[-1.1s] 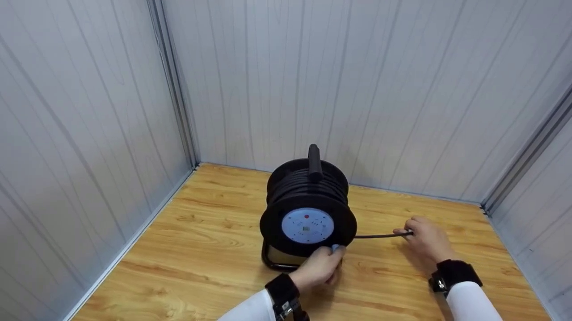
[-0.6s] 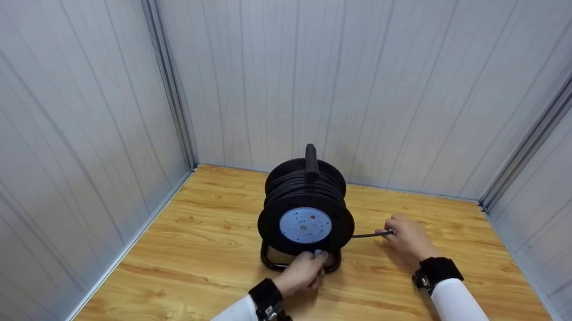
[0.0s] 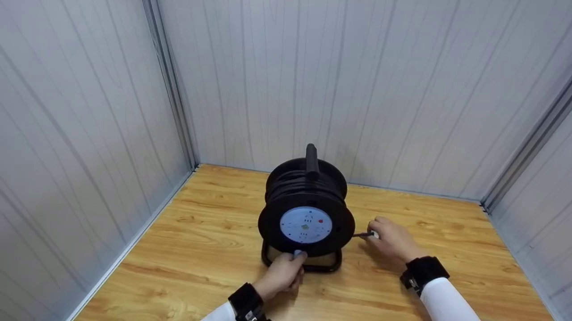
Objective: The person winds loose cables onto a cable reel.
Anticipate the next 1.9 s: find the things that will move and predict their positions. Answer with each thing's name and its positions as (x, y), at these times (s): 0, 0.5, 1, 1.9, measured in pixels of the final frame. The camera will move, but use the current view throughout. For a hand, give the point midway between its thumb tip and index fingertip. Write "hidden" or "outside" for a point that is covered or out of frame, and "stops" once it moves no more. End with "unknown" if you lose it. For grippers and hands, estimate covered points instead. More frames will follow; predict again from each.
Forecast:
black cable with white plug: (367, 235) (360, 235) (352, 239) hidden
left hand: (301, 262) (286, 258) (276, 252) (269, 242)
right hand: (363, 235) (350, 235) (338, 232) (327, 238)

